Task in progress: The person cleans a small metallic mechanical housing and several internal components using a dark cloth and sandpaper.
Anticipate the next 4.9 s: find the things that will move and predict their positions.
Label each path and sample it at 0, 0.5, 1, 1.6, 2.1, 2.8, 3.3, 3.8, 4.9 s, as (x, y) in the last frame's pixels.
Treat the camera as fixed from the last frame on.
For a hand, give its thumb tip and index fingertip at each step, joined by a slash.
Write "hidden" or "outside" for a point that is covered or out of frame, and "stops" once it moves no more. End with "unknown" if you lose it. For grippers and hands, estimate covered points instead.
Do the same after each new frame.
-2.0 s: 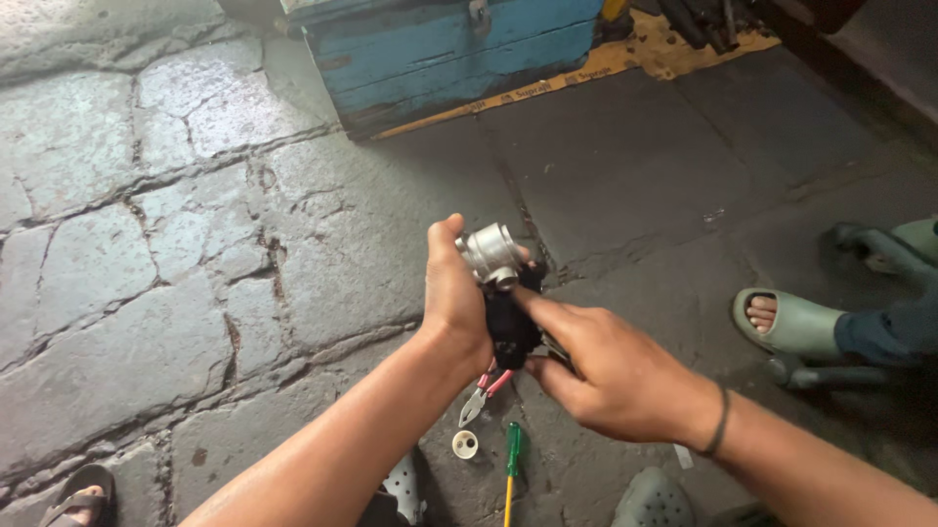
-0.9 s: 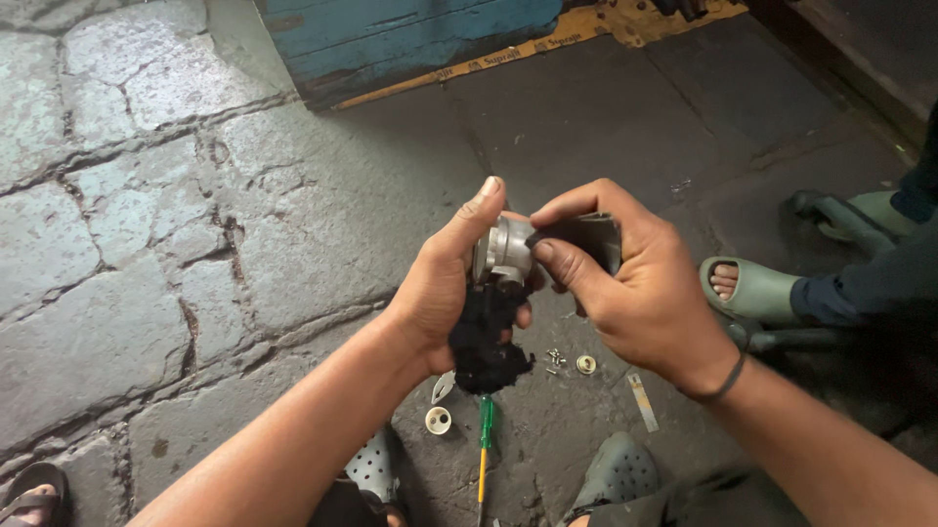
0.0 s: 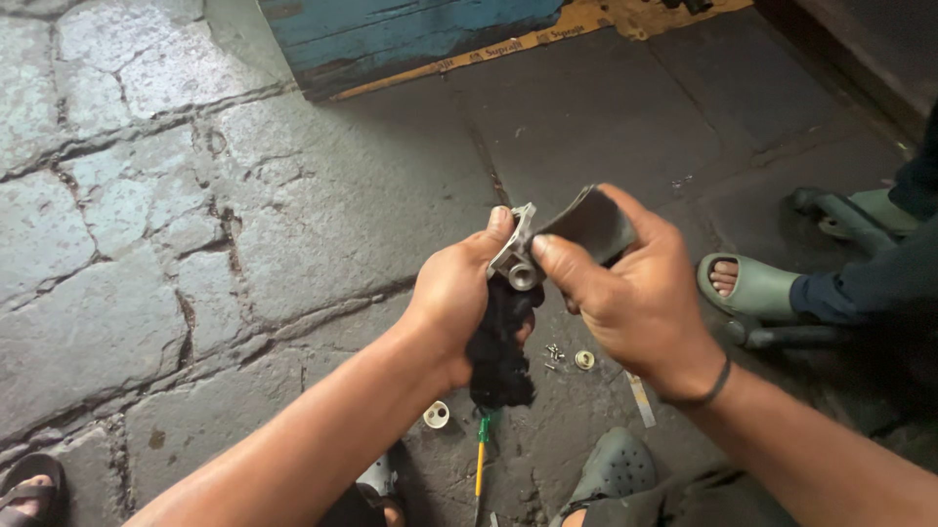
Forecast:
folded dark sandpaper: (589, 227) (599, 215) (598, 225) (596, 226) (586, 234) (593, 207) (589, 230) stops
right hand: (539, 248)/(552, 258) (546, 238)/(560, 246) (547, 238)/(562, 243) (544, 243)/(559, 241) (544, 243)/(552, 241) (543, 237)/(554, 234) (538, 239)/(548, 236) (544, 237)/(550, 229) (539, 239)/(540, 237)

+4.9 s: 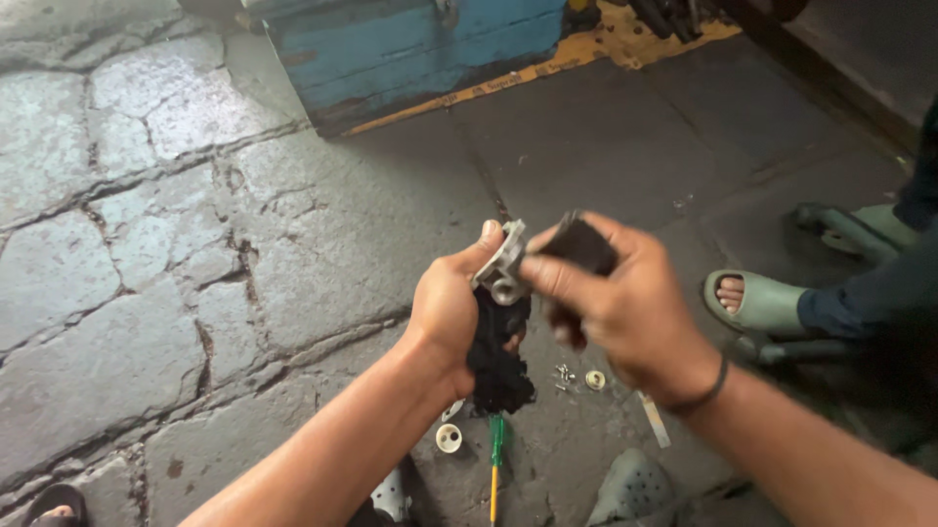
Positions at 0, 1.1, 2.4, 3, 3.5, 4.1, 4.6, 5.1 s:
silver metal housing: (504, 265) (474, 247) (483, 243) (473, 247) (463, 239) (453, 243) (473, 252) (455, 245)
black frayed cloth: (500, 354) (484, 341) (526, 365) (611, 231) (617, 229) (483, 274) (534, 295) (495, 306)
folded dark sandpaper: (577, 246) (584, 274) (571, 335) (707, 231) (707, 224) hidden hidden hidden
left hand: (491, 220)/(511, 275) (445, 207)/(507, 238) (458, 210)/(486, 220) (422, 189)/(505, 239) (404, 210)/(510, 238) (426, 229)/(504, 238) (440, 229)/(508, 240) (419, 223)/(474, 237)
right hand: (535, 258)/(537, 257) (558, 262)/(538, 261) (543, 361)/(532, 352) (694, 185)/(672, 177) (699, 181)/(683, 172) (531, 322)/(497, 301) (576, 318)/(534, 302) (553, 313)/(504, 289)

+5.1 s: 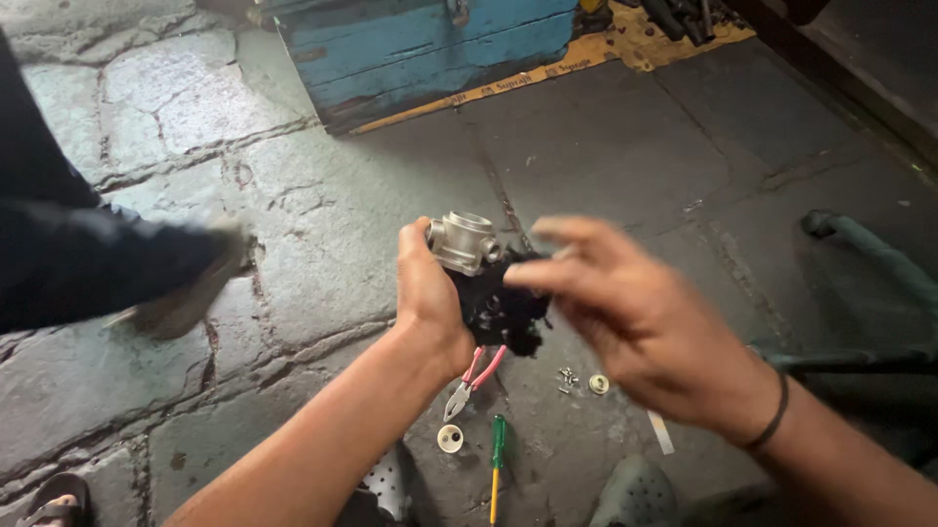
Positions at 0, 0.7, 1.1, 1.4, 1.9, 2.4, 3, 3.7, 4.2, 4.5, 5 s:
silver metal housing: (462, 242) (526, 238) (541, 272) (528, 276) (523, 270) (524, 261) (524, 262) (513, 262) (515, 253) (516, 257) (520, 262)
black frayed cloth: (501, 303) (529, 314) (535, 354) (530, 356) (536, 354) (547, 349) (546, 350) (532, 350) (538, 347) (537, 346) (540, 363)
folded dark sandpaper: hidden (603, 247) (610, 234) (622, 220) (597, 234) (599, 218) (596, 221) (589, 236) (592, 240) (590, 244) (592, 232)
left hand: (426, 219)/(481, 234) (499, 202)/(561, 254) (553, 287)/(563, 276) (545, 309)/(543, 274) (545, 300)/(541, 270) (552, 287)/(536, 263) (554, 290)/(534, 260) (540, 290)/(532, 258) (548, 282)/(533, 252) (550, 282)/(537, 248) (548, 282)/(536, 240)
right hand: (559, 311)/(511, 285) (578, 241)/(567, 214) (579, 248)/(573, 202) (590, 244)/(592, 223) (566, 256)/(555, 249) (563, 238)/(549, 243) (564, 235)/(557, 233) (563, 250)/(530, 229) (564, 238)/(529, 229) stops

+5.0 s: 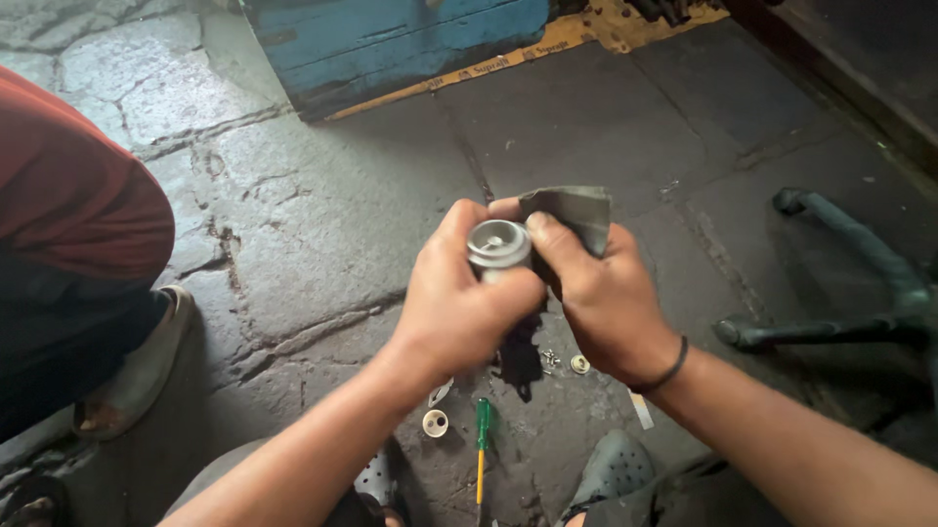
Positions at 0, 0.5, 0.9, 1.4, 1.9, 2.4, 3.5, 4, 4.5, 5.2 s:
silver metal housing: (498, 249) (500, 249) (484, 250) (471, 223) (463, 221) (483, 251) (465, 254) (471, 247) (465, 235) (451, 234)
black frayed cloth: (520, 351) (513, 354) (498, 339) (495, 298) (568, 240) (549, 239) (603, 234) (512, 304) (473, 307) (460, 313)
folded dark sandpaper: (570, 215) (565, 212) (614, 205) hidden hidden hidden hidden (556, 307) (610, 234) (582, 318)
left hand: (527, 268)/(514, 225) (519, 279)/(513, 234) (485, 282)/(504, 240) (467, 237)/(482, 215) (450, 240)/(480, 193) (499, 278)/(493, 225) (423, 271)/(501, 232) (437, 256)/(501, 228) (446, 248)/(479, 216) (466, 255)/(470, 228)
right hand: (539, 221)/(503, 214) (534, 219)/(499, 213) (598, 212)/(556, 211) (517, 269)/(495, 258) (563, 239)/(563, 200) (526, 259)/(508, 241) (589, 227)/(588, 198) (511, 333)/(517, 254) (583, 230)/(558, 231) (546, 291)/(513, 233)

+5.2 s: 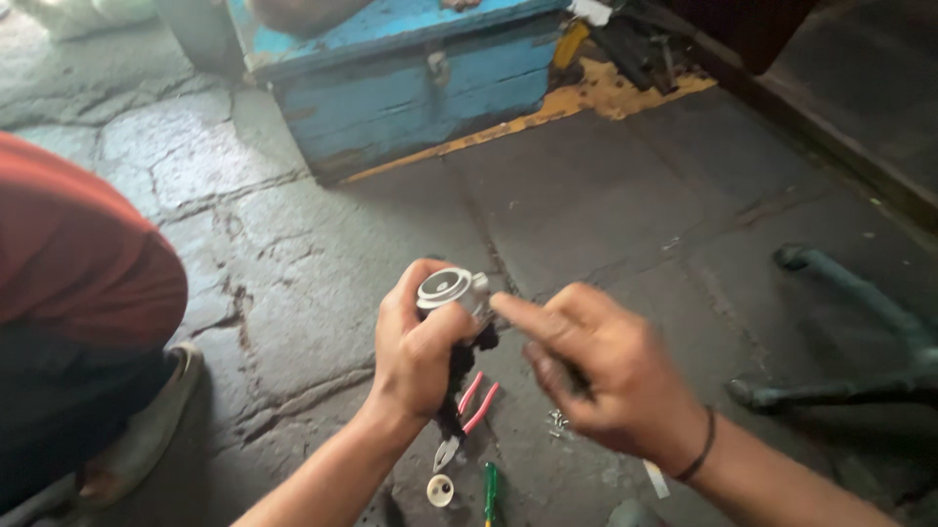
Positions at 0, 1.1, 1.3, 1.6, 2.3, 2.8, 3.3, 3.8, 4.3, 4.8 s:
silver metal housing: (451, 296) (481, 333) (456, 325) (427, 297) (422, 256) (436, 246) (400, 269) (408, 285) (431, 277) (477, 317)
black frayed cloth: (460, 369) (485, 413) (479, 411) (443, 363) (443, 310) (485, 292) (590, 233) (465, 279) (501, 272) (557, 259)
folded dark sandpaper: (572, 373) (622, 416) (598, 427) (561, 440) (562, 291) (534, 311) hidden hidden hidden hidden
left hand: (465, 315)/(469, 289) (469, 335)/(489, 324) (442, 322)/(471, 326) (422, 295)/(441, 305) (410, 251)/(431, 253) (399, 247)/(469, 229) (383, 270)/(408, 251) (367, 245)/(421, 271) (390, 229)/(436, 260) (458, 244)/(476, 308)
right hand: (538, 348)/(505, 295) (572, 429)/(591, 420) (547, 432)/(565, 422) (532, 434)/(532, 408) (537, 284)/(516, 273) (499, 335)/(493, 260) (610, 207)/(583, 217) (477, 270)/(463, 272) (491, 296)/(486, 265) (574, 203)/(539, 232)

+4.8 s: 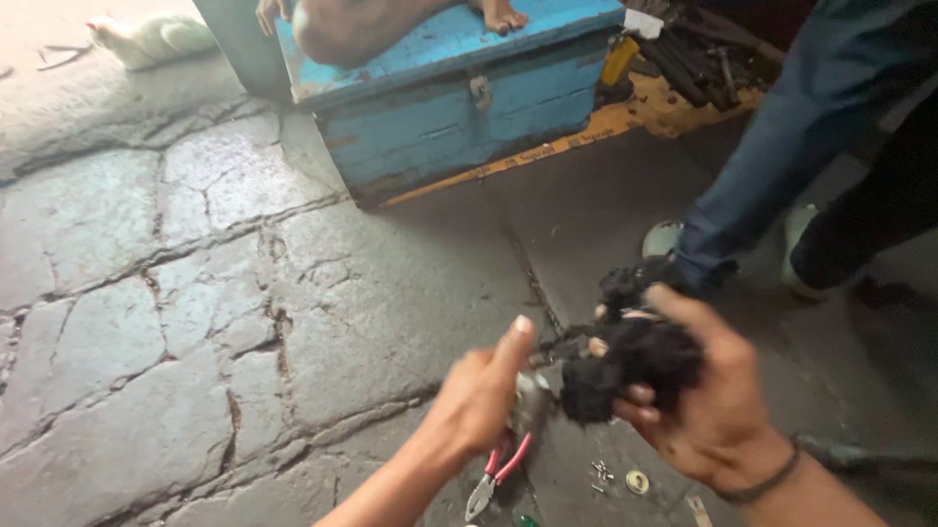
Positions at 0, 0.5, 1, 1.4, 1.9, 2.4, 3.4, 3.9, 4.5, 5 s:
silver metal housing: (531, 398) (485, 364) (433, 325) (486, 362) (478, 335) (501, 352) (499, 339) (359, 278) (548, 376) (525, 392)
black frayed cloth: (630, 356) (574, 390) (685, 354) (628, 372) (630, 374) (579, 372) (620, 415) (678, 352) (612, 383) (564, 425)
left hand: (514, 319)/(529, 382) (539, 342)/(545, 412) (381, 293)/(454, 296) (458, 312)/(501, 350) (444, 314)/(483, 338) (482, 315)/(511, 349) (509, 328)/(482, 291) (387, 299)/(297, 231) (560, 400)/(533, 343) (511, 352)/(515, 390)
right hand: (654, 293)/(609, 321) (574, 414)/(558, 370) (673, 380)/(653, 331) (623, 365)/(628, 348) (623, 356)/(627, 370) (578, 374)/(576, 340) (639, 375)/(613, 364) (690, 319)/(688, 310) (613, 359)/(624, 346) (574, 434)/(558, 391)

